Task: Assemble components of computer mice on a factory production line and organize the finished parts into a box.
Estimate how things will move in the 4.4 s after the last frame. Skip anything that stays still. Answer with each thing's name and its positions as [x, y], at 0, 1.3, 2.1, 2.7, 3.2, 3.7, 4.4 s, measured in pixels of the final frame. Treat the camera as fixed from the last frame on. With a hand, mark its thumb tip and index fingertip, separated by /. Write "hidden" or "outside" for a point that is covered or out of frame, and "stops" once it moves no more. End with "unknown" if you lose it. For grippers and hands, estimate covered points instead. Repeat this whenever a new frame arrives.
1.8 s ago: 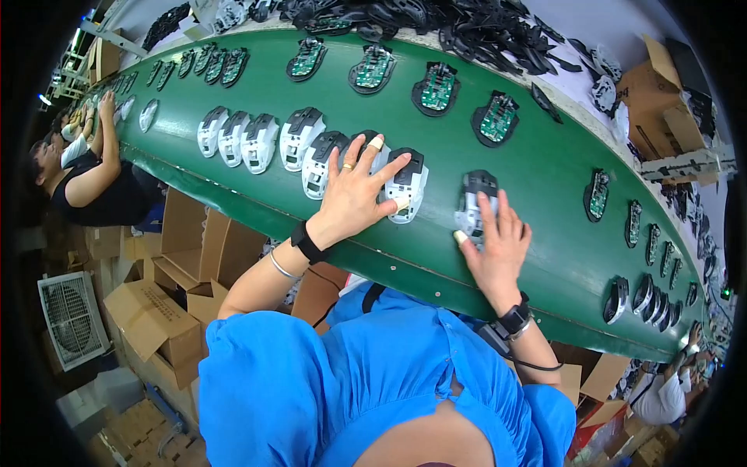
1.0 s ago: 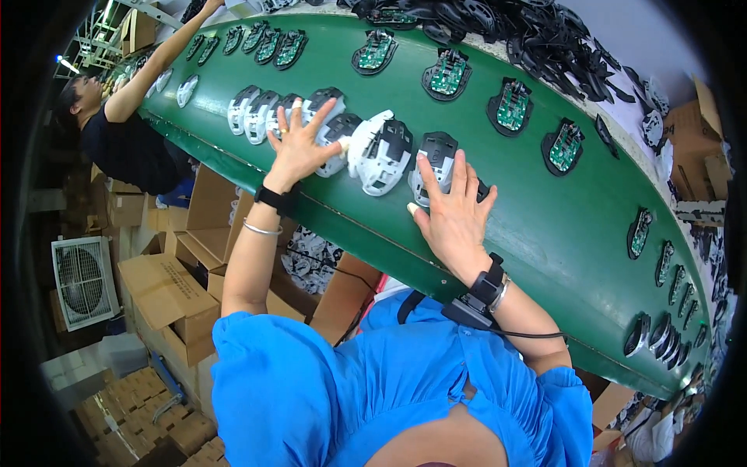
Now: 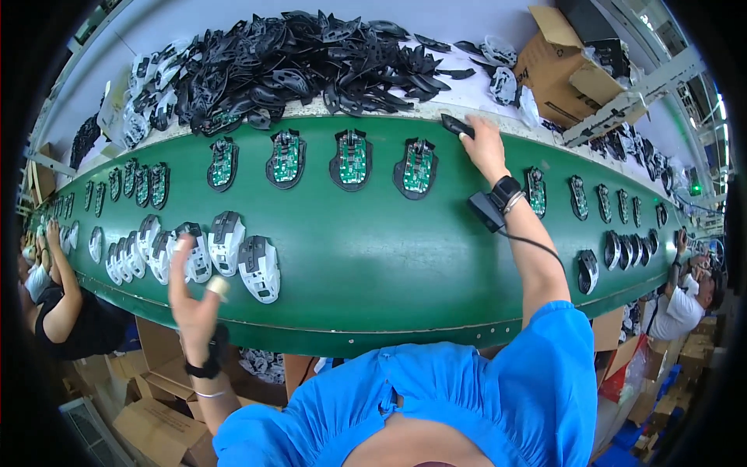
white and black mouse shell: [259, 269] [292, 256] [320, 233] [330, 226] [346, 249] [368, 319] [320, 281]
black curved side panel: [456, 126] [425, 157] [343, 223] [343, 204] [372, 248] [388, 325] hidden
left hand: [212, 284]/[189, 240] [296, 281]/[268, 242] [311, 224]/[311, 203] [321, 216]/[316, 192] [353, 299]/[336, 230] [369, 357]/[357, 288] [303, 267]/[328, 246]
right hand: [465, 132]/[469, 118] [436, 173]/[432, 164] [354, 244]/[360, 237] [345, 229]/[340, 219] [371, 278]/[367, 217] [374, 366]/[350, 292] [462, 78]/[461, 73]

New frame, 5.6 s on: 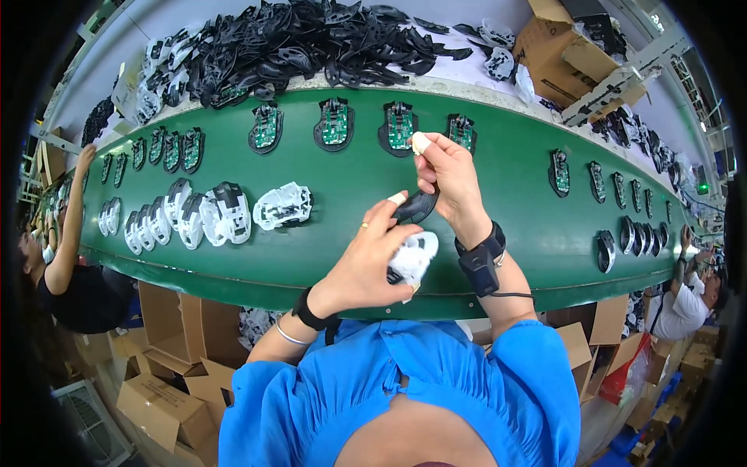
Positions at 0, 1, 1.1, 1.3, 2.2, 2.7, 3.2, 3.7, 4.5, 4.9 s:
white and black mouse shell: [411, 259] [322, 217] [321, 218] [320, 220] [292, 223] [299, 209] [321, 215] [369, 228] [546, 206] [546, 220]
white and black mouse shell: [282, 207] [282, 207] [282, 207] [282, 207] [282, 207] [282, 207] [282, 207] [282, 207] [290, 197] [302, 208]
black curved side panel: [417, 207] [401, 181] [390, 189] [335, 214] [334, 217] [330, 220] [345, 235] [380, 246] hidden hidden
left hand: [409, 283]/[421, 233] [322, 202]/[339, 188] [318, 198]/[339, 187] [316, 190]/[344, 183] [294, 193]/[333, 183] [328, 215]/[324, 182] [345, 249]/[329, 190] [367, 264]/[360, 216] [293, 227]/[291, 181] [297, 207]/[311, 195]
right hand: [421, 136]/[415, 139] [406, 174]/[407, 160] [396, 187]/[398, 171] [346, 213]/[350, 189] [343, 215]/[352, 204] [342, 236]/[347, 211] [350, 235]/[342, 184] [382, 251]/[374, 207] [538, 205]/[559, 198] [391, 73]/[388, 60]

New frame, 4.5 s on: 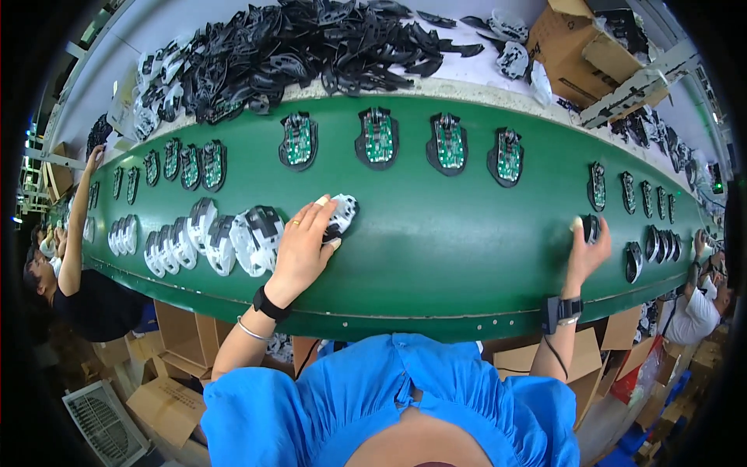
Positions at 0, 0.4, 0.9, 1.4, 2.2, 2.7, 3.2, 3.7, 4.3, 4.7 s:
white and black mouse shell: [591, 229] [591, 249] stops
white and black mouse shell: [336, 217] [350, 229] [350, 229] [348, 239] [334, 218] [352, 218] [359, 230] [361, 286] [332, 262] [342, 271]
black curved side panel: hidden [425, 66] [446, 110] [457, 212] [353, 213] [373, 206] [385, 227] [384, 292] hidden hidden
left hand: [339, 247]/[337, 200] [345, 228]/[357, 214] [352, 246]/[326, 207] [352, 237]/[345, 215] [324, 198]/[330, 189] [358, 218]/[336, 189] [377, 281]/[343, 208] [368, 327]/[356, 257] [306, 240]/[346, 221] [333, 260]/[363, 243]
right hand: [578, 221]/[599, 215] [433, 77]/[429, 62] [458, 104]/[451, 113] [469, 207]/[457, 195] [362, 227]/[370, 226] [373, 246]/[370, 218] [379, 269]/[381, 221] [369, 323]/[361, 251] [342, 293]/[313, 236] [366, 90]/[359, 73]

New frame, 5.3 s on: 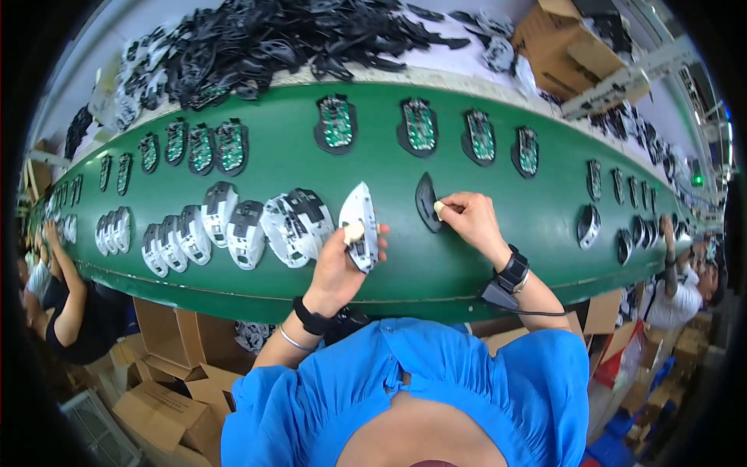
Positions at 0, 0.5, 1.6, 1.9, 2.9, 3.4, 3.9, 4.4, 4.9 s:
white and black mouse shell: [358, 226] [369, 219] [376, 228] [389, 230] [543, 200] stops
white and black mouse shell: [312, 223] [312, 223] [312, 223] [312, 223] [310, 225] [285, 212] [352, 231] [335, 211] [325, 204]
white and black mouse shell: [284, 231] [284, 231] [284, 231] [284, 231] [283, 213] [279, 215] stops
black curved side panel: [427, 202] [420, 209] [378, 250] [396, 244] hidden hidden hidden hidden hidden
black curved side panel: hidden hidden hidden hidden hidden [381, 78] [432, 207] [354, 204] [343, 191]
left hand: [347, 224]/[374, 212] [332, 206]/[366, 193] [387, 253]/[370, 200] [392, 267]/[370, 204] [323, 246]/[301, 196] [289, 216]/[275, 171] [360, 234]/[357, 202] [326, 191]/[337, 183] [315, 189]/[325, 174]
right hand: [442, 203]/[445, 199] [430, 211]/[436, 195] [395, 240]/[381, 192] [401, 251]/[381, 195] [436, 118]/[446, 90] [393, 73]/[397, 74] [447, 198]/[458, 185] [363, 210]/[368, 202] [346, 219]/[341, 206]

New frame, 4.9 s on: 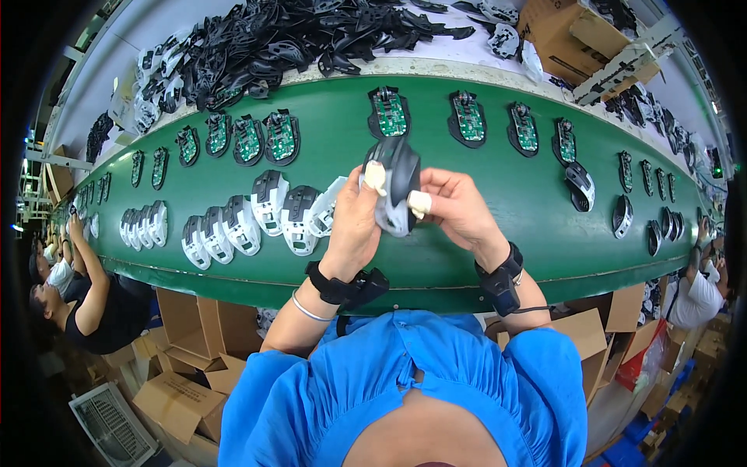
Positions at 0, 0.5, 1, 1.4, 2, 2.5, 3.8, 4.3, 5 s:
white and black mouse shell: [389, 187] [402, 168] [402, 243] [363, 194] [304, 202] [306, 173] [346, 208] [379, 209] [522, 201]
white and black mouse shell: [328, 207] [328, 207] [328, 207] [328, 207] [328, 207] [328, 207] [328, 207] [328, 207] [352, 216]
black curved side panel: [404, 175] [425, 166] [422, 248] hidden hidden hidden hidden hidden hidden
black curved side panel: hidden hidden hidden hidden [332, 65] [337, 128] [351, 226] [384, 219] hidden
left hand: [377, 173]/[384, 159] [416, 215]/[401, 161] [401, 292]/[394, 222] [326, 188]/[375, 175] [304, 205]/[323, 169] [268, 165]/[299, 144] [363, 237]/[346, 171] [376, 251]/[372, 199] [328, 249]/[302, 191]
right hand: [410, 202]/[402, 190] [422, 198]/[423, 185] [409, 288]/[393, 203] [377, 255]/[347, 198] [341, 58]/[344, 57] [350, 139]/[350, 130] [358, 220]/[343, 168] [381, 228]/[361, 179] [478, 159]/[501, 133]

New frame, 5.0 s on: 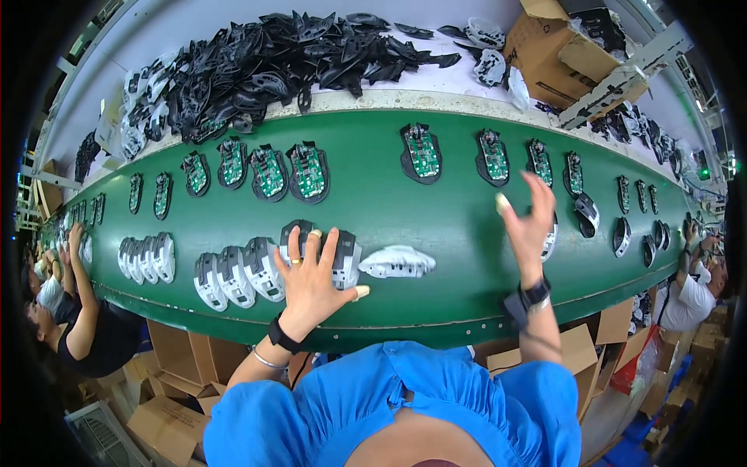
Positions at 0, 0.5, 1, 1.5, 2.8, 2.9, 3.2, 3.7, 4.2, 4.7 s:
white and black mouse shell: [397, 263] [433, 237] [433, 237] [406, 249] [347, 250] [345, 251] [334, 251] [323, 239] [317, 360] [291, 279]
white and black mouse shell: [343, 259] [291, 265] [281, 263] stops
white and black mouse shell: [296, 239] [254, 244] [248, 250] stops
white and black mouse shell: [264, 269] [224, 273] stops
white and black mouse shell: [236, 277] [204, 283] stops
white and black mouse shell: [210, 281] [185, 289] stops
black curved side panel: [444, 60] [439, 63] [491, 224] [495, 243] [345, 270] [343, 270] [337, 252] [323, 257] [298, 380] hidden
left hand: [359, 291]/[332, 233] [304, 296]/[285, 240] [376, 292]/[416, 241] [394, 234]/[398, 222] [334, 215]/[340, 202] [334, 217]/[338, 202] [330, 218]/[327, 200] [351, 279]/[335, 220] [345, 388]/[349, 323] [298, 241]/[333, 227]
right hand: [504, 200]/[526, 175] [448, 73]/[448, 66] [490, 211]/[493, 220] [486, 237]/[503, 230] [374, 263]/[378, 245] [373, 263]/[378, 245] [365, 259]/[370, 239] [352, 266]/[356, 244] [343, 388]/[312, 316] [303, 285]/[269, 235]

